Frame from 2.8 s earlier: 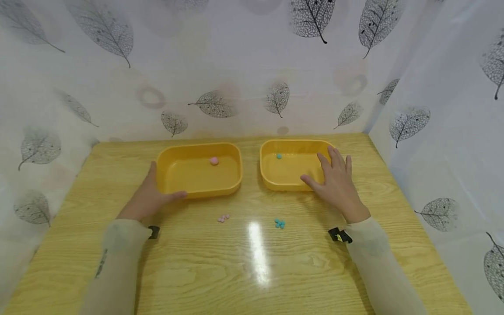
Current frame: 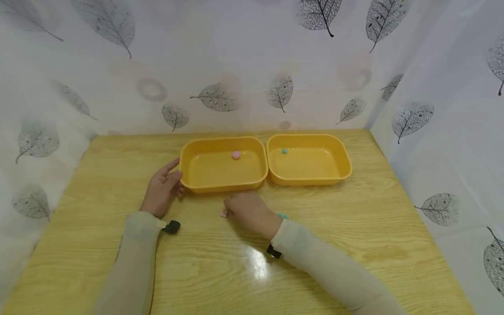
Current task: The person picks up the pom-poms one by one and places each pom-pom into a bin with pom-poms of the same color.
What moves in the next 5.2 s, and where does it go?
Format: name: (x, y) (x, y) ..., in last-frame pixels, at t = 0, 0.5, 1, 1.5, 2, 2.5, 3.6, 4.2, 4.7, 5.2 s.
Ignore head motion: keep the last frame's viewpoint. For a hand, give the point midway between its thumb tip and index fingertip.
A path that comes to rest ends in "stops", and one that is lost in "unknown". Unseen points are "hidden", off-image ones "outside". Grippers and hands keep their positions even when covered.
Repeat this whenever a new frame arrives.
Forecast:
small pink pom-pom: (226, 210) (249, 178) (266, 169) (266, 169) (266, 170) (266, 170) (236, 156) hidden hidden hidden
right hand: (230, 213) (248, 180) (267, 170) (267, 170) (267, 170) (267, 171) (238, 160) (222, 153) (220, 161) (221, 163)

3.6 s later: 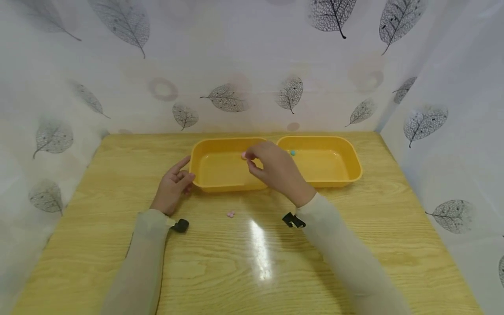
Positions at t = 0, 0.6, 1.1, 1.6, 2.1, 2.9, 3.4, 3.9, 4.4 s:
small pink pom-pom: (245, 157) hidden hidden hidden (230, 171) stops
right hand: (247, 160) (231, 153) (228, 161) (229, 163) (242, 167) (235, 212) (233, 216) stops

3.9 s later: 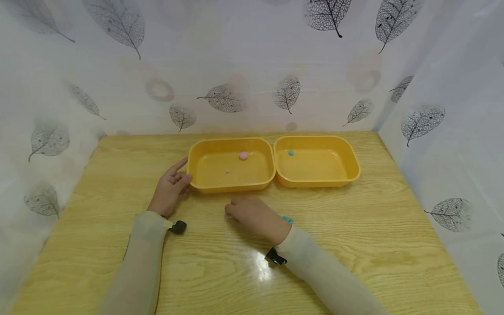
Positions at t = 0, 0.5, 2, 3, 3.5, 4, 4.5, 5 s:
small pink pom-pom: hidden hidden (240, 190) (251, 183) (256, 181) stops
right hand: (229, 219) (231, 219) (241, 195) (252, 185) (255, 183) stops

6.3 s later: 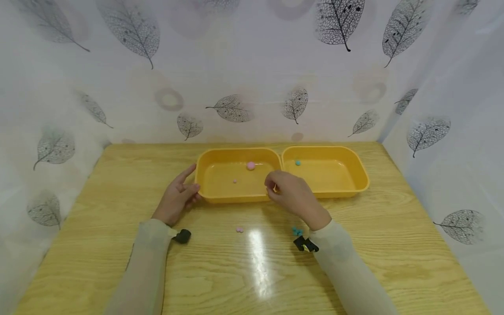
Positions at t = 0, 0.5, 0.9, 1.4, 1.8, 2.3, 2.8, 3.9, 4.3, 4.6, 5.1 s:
small pink pom-pom: (267, 187) (267, 188) (266, 188) (255, 170) (242, 177) (239, 182) stops
right hand: (268, 189) (268, 190) (267, 190) (255, 173) (245, 176) (238, 184) (245, 175) (251, 213) (237, 229) (235, 231) (240, 235)

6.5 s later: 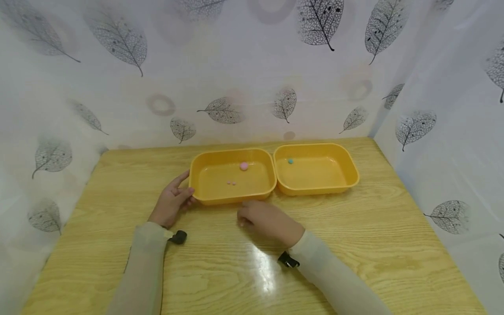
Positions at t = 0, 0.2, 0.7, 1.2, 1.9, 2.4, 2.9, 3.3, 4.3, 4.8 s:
small pink pom-pom: hidden hidden (243, 213) (261, 191) (267, 184) (271, 181) (271, 181) (272, 180) (267, 179) (266, 178)
right hand: (240, 223) (240, 224) (243, 218) (261, 193) (267, 185) (271, 182) (272, 182) (272, 182) (267, 180) (268, 180)

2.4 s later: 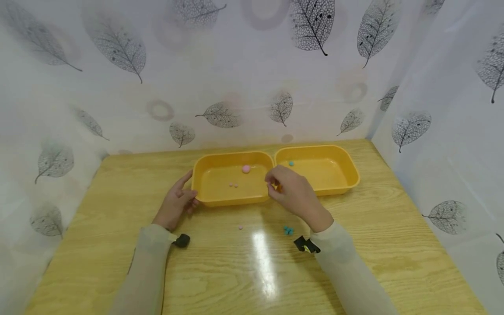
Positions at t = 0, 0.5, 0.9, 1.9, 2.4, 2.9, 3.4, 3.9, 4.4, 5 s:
small pink pom-pom: (268, 183) (267, 183) (268, 182) (263, 181) (263, 180) (255, 170) (242, 162) hidden hidden (240, 185)
right hand: (268, 184) (269, 184) (269, 184) (264, 182) (264, 182) (256, 171) (245, 164) (244, 173) (236, 182) (239, 175)

